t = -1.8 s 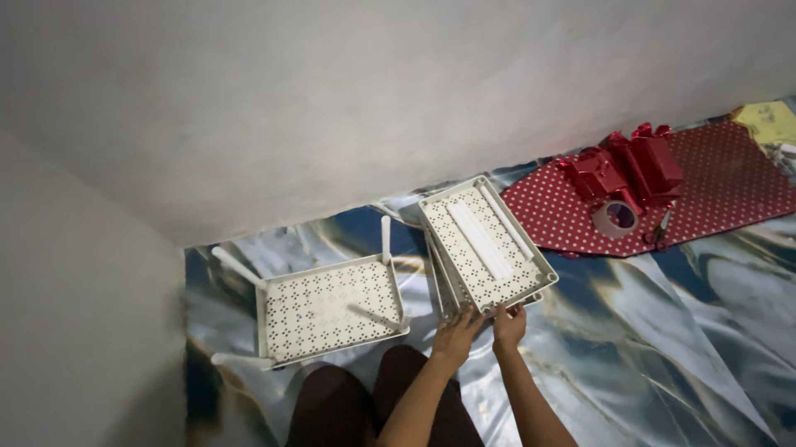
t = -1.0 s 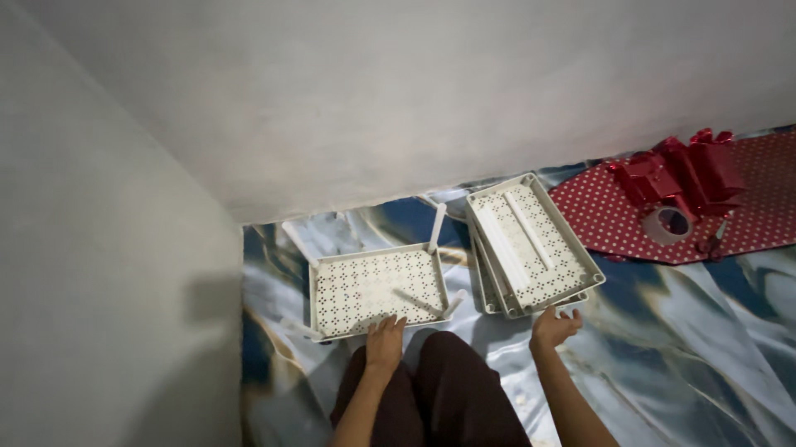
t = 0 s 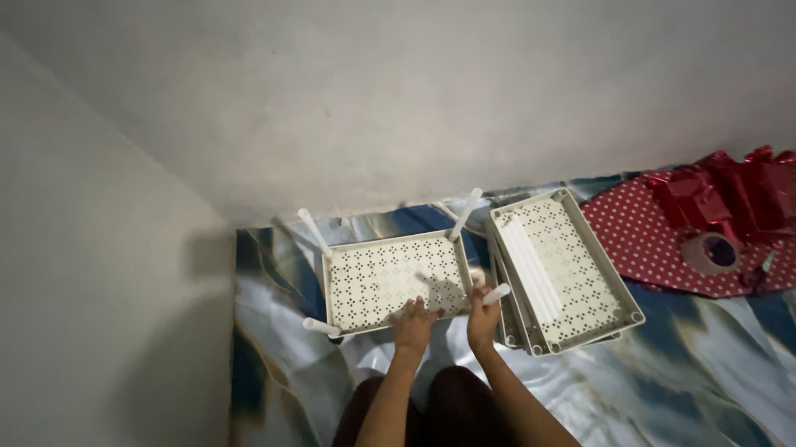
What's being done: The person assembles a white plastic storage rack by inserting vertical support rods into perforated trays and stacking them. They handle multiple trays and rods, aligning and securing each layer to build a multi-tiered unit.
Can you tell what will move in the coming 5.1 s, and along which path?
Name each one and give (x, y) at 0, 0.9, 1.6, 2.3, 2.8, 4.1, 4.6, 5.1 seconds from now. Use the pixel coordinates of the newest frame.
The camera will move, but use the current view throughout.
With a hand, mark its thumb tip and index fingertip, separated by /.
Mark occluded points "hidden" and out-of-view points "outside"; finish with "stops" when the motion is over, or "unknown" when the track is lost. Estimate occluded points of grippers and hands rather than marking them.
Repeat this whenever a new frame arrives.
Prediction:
white plastic rod: (493, 297) (405, 270) (406, 286) stops
white plastic rod: (465, 214) (465, 214) (473, 212) (473, 210) (477, 214) (387, 276) stops
white plastic rod: (320, 327) (320, 327) (320, 327) (320, 327) (320, 327) (327, 325) (334, 327) (340, 326)
left hand: (427, 319)/(440, 311) (425, 323)/(429, 312) (414, 322)/(421, 307) (408, 316)/(421, 304) (412, 322)/(421, 312) (393, 315)/(385, 297) (400, 325)/(393, 303) (394, 327)/(389, 306)
right hand: (477, 289)/(475, 293) (415, 283)/(411, 264) (459, 225)/(483, 215) (462, 203)/(468, 218) (459, 203)/(459, 220) (330, 341)/(331, 329) (328, 344)/(338, 334) (326, 333)/(341, 324)

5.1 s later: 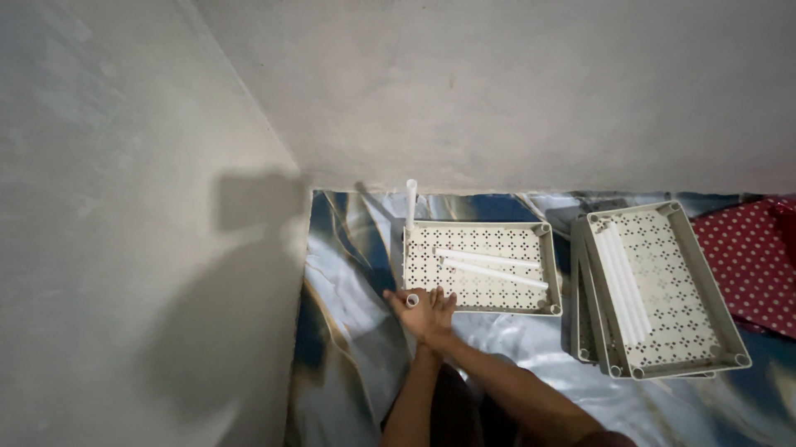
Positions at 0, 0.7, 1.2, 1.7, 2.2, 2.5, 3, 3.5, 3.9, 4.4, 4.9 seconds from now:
white plastic rod: (412, 299) (417, 293) (420, 295) (410, 299) (414, 289) (417, 294) (419, 288) (414, 298) (434, 260) (488, 277) (513, 286)
left hand: (453, 310)/(453, 287) (446, 305)/(454, 283) (450, 305)/(457, 282) (456, 298)/(453, 276) (419, 321)/(403, 301) (406, 295)/(416, 282) (400, 282)/(410, 270) (419, 289)/(423, 284) (423, 305)/(418, 293) (454, 310)/(457, 289) (463, 317)/(466, 309)
right hand: (388, 301)/(402, 295) (388, 291)/(408, 283) (402, 297)/(414, 279) (389, 310)/(412, 315) (405, 297)/(411, 290) (409, 302)/(409, 293) (409, 288)/(410, 281) (401, 293)/(402, 300) (428, 263)/(432, 251) (480, 282)/(477, 270) (431, 245)/(441, 215)

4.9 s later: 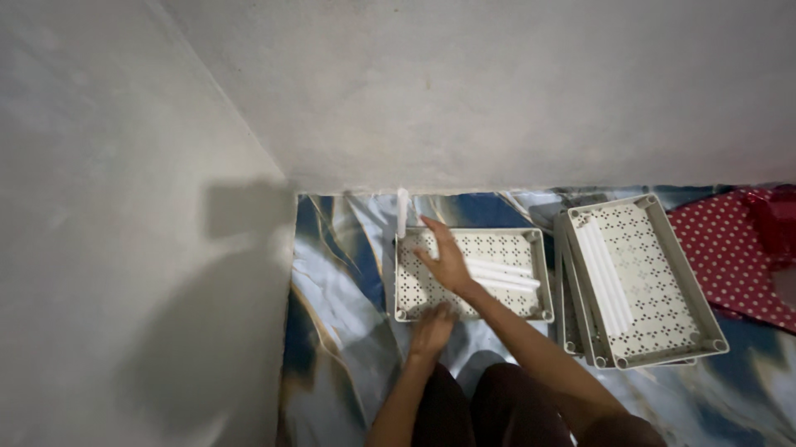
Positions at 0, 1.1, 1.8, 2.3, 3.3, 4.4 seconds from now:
white plastic rod: (402, 212) (408, 210) (406, 214) (409, 215) (477, 267) (482, 270)
left hand: (450, 320)/(453, 312) (433, 319)/(434, 296) (433, 318)/(433, 295) (437, 315)/(436, 291) (433, 309)/(434, 284) (458, 355)/(455, 350)
right hand: (415, 249)/(424, 219) (395, 210)/(395, 218) (392, 213)/(394, 219) (389, 221)/(399, 235) (482, 278)/(482, 258) (505, 355)/(507, 352)

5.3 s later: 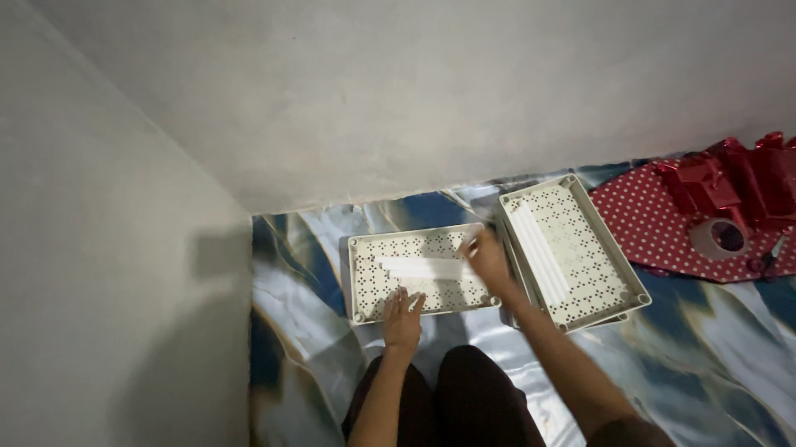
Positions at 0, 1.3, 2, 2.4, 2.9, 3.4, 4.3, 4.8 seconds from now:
white plastic rod: (427, 263) (427, 263) (427, 263) (421, 267) (423, 221) (378, 220) (364, 211) (349, 232)
white plastic rod: (474, 246) (494, 204) (490, 204) (489, 212) stops
left hand: (411, 321)/(421, 296) (418, 310)/(425, 296) (422, 311)/(427, 298) (417, 324)/(420, 305) (421, 329)/(414, 308) (377, 288)/(367, 271) (371, 296)/(372, 280) (372, 294)/(369, 275)
right hand: (461, 245)/(471, 234) (479, 215)/(485, 209) (474, 224)/(485, 214) (451, 272)/(447, 264) (413, 253)/(421, 240) (365, 243)/(369, 232) (357, 237)/(361, 228) (354, 250)/(357, 234)

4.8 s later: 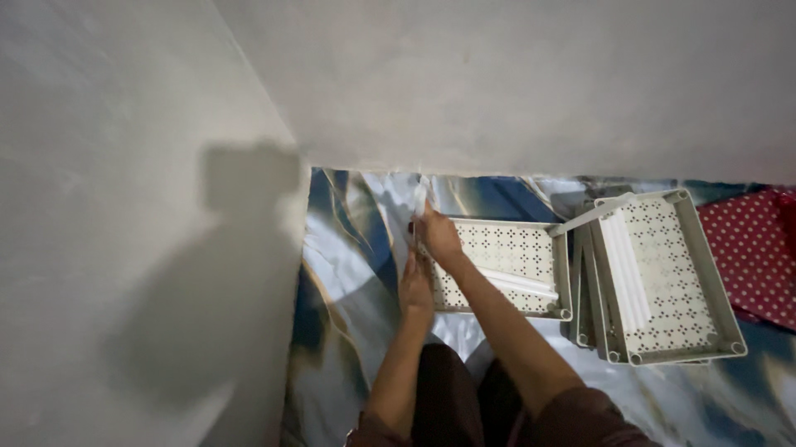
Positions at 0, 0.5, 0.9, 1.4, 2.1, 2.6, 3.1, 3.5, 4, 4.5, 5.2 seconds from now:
white plastic rod: (510, 282) (510, 282) (510, 282) (510, 282) (510, 282) (510, 282) (510, 282) (510, 282) (510, 282) (510, 282) (498, 269)
white plastic rod: (420, 202) (422, 202) (429, 207) (428, 211) (433, 209) (412, 190) (454, 221) (467, 221) (427, 199) (427, 199) (434, 188)
left hand: (421, 269)/(421, 249) (422, 275)/(425, 258) (422, 273)/(422, 250) (424, 268)/(422, 254) (424, 274)/(427, 253) (428, 279)/(428, 256) (423, 273)/(423, 254) (426, 270)/(424, 253) (424, 274)/(420, 256) (427, 266)/(423, 250) (496, 304)/(481, 277)
right hand: (416, 221)/(422, 205) (418, 223)/(419, 214) (418, 223)/(423, 215) (418, 224)/(416, 218) (421, 197)/(418, 216) (404, 204)/(409, 218) (449, 224)/(441, 213) (452, 226)/(439, 216) (419, 215)/(420, 209) (412, 212)/(410, 198) (530, 279)/(519, 265)

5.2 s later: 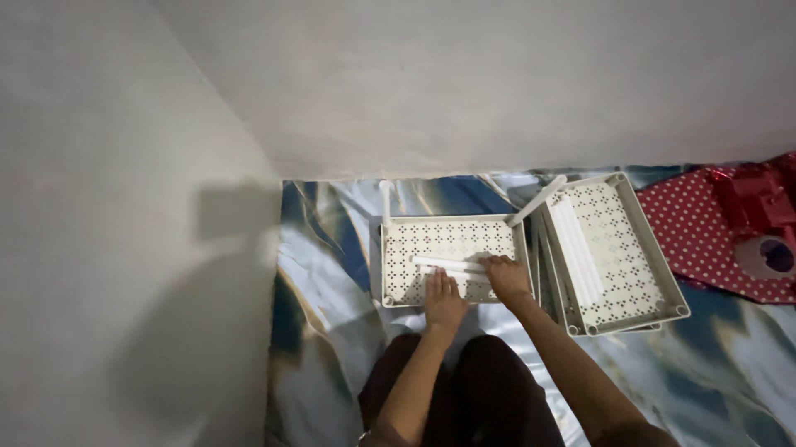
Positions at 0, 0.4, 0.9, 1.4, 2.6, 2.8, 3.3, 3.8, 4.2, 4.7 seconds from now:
white plastic rod: (458, 264) (535, 237) (580, 258) (574, 251) (554, 269) stops
white plastic rod: (469, 274) (469, 274) (469, 274) (469, 274) (469, 274) (469, 274) (464, 266) (415, 243) (389, 245) (371, 269)
left hand: (466, 301)/(450, 277) (452, 293)/(452, 274) (477, 290)/(484, 274) (473, 292)/(477, 283) (476, 288)/(475, 281) (476, 289)/(471, 282) (449, 269)/(450, 264) (409, 264)/(405, 253) (387, 278)/(384, 257) (376, 296)/(385, 282)
right hand: (496, 273)/(485, 262) (504, 257)/(511, 248) (540, 271)/(541, 266) (536, 270)/(543, 263) (527, 278)/(533, 272) (524, 282)/(535, 271) (510, 313)/(518, 305) (407, 279)/(408, 266) (386, 282)/(387, 259) (388, 290)/(384, 278)

